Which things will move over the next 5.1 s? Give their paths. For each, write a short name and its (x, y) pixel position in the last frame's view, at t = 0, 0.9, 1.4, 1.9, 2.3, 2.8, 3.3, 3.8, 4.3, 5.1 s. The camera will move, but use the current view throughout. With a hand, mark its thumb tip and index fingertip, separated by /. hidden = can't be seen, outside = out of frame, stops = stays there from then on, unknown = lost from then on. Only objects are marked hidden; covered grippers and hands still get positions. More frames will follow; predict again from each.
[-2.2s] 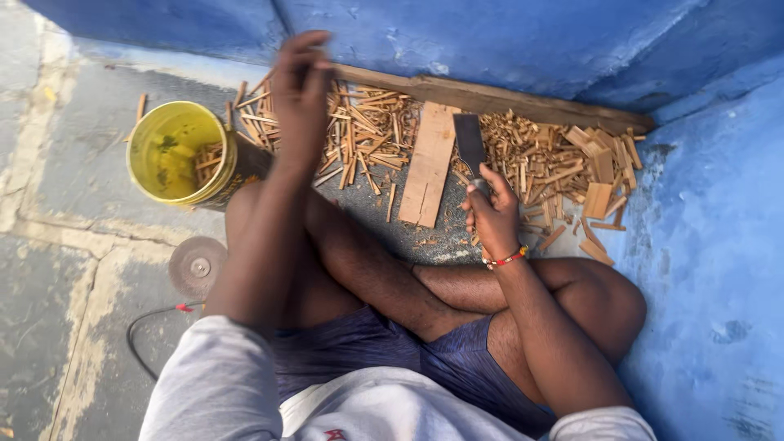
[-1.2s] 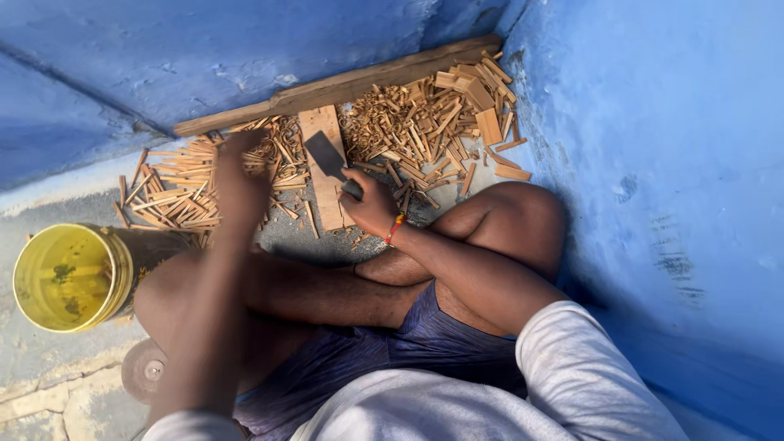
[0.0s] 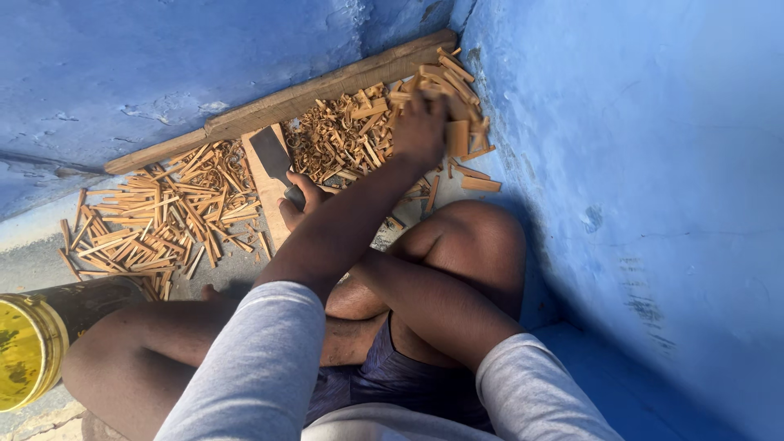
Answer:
wide-bladed chisel with wooden handle: (278, 168) (274, 180) (312, 206) (306, 207) (254, 152) (245, 151) (253, 150) (255, 152) (259, 152) (260, 160)
small flat rectangular wood piece: (458, 138) (466, 132) (284, 158) (267, 156) (295, 184) (298, 195) stops
left hand: (434, 140)/(440, 91) (451, 145)/(473, 115) (272, 167)/(250, 129) (259, 164)/(246, 139) (289, 189)/(291, 184) (295, 198)/(296, 194) (303, 203)/(299, 196) (305, 201)/(301, 198) (304, 201)/(301, 197) (294, 201)/(302, 191)
right hand: (280, 202)/(290, 175) (284, 219)/(289, 187) (303, 219)/(300, 201) (300, 213)/(300, 188) (236, 108)/(251, 109) (225, 134)/(247, 129) (224, 148)/(247, 141) (221, 153)/(247, 150) (221, 152)/(251, 152) (230, 146)/(255, 152)

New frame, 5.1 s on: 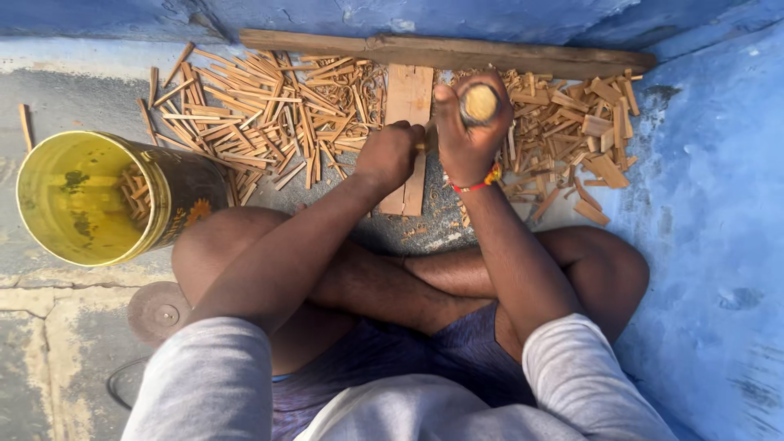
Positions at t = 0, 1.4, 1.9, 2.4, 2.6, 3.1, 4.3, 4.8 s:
wide-bladed chisel with wooden handle: (462, 114) (470, 131) (449, 115) (445, 113) (457, 123) (445, 117) (453, 126) (451, 129)
right hand: (440, 84)/(456, 101) (450, 107)/(464, 117) (434, 83)/(450, 99) (425, 77)/(441, 94) (445, 97)/(460, 105) (434, 89)/(451, 99) (445, 90)/(462, 104) (450, 105)/(464, 110)

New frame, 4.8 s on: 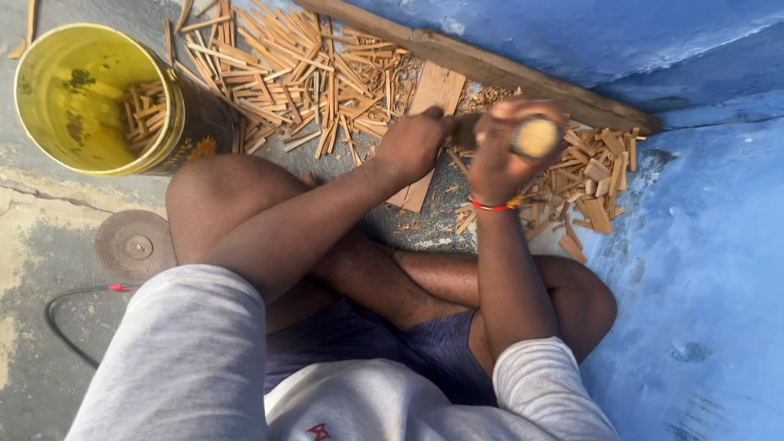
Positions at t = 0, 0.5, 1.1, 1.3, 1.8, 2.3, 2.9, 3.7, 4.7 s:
wide-bladed chisel with wooden handle: (495, 134) (503, 136) (537, 129) (580, 135) (520, 122) (502, 113) (500, 110) (486, 118) (504, 124)
left hand: (432, 141)/(446, 131) (437, 132)/(448, 124) (435, 140)/(441, 131) (433, 144)/(441, 137) (436, 150)/(438, 142) (435, 149)/(430, 149) (436, 149)/(432, 147) (432, 137)/(435, 133) (436, 144)/(437, 145)
right hand: (502, 111)/(512, 119) (496, 110)/(507, 111) (565, 87)/(566, 107) (626, 96)/(623, 117) (555, 123)/(531, 102) (529, 113)/(490, 106) (519, 107)/(484, 105) (488, 95)/(500, 99) (495, 95)/(501, 112)

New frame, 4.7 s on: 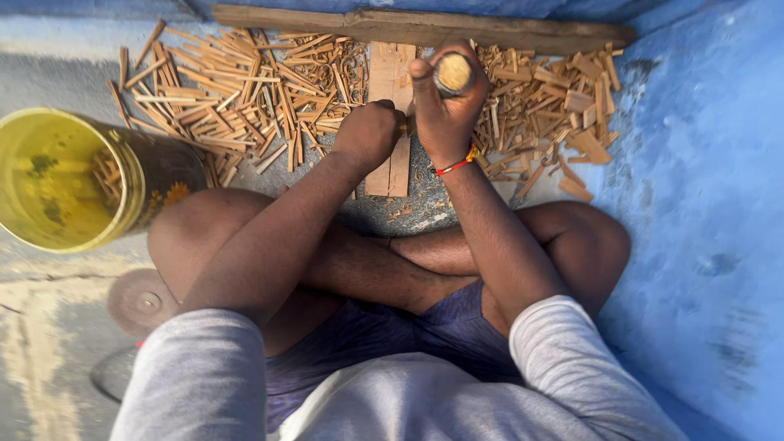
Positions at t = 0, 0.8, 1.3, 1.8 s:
wide-bladed chisel with wooden handle: (435, 91) (429, 79) (475, 95) (437, 97)
right hand: (413, 63)/(431, 78) (414, 50)/(427, 66) (478, 87)/(492, 77) (435, 67)/(455, 60)

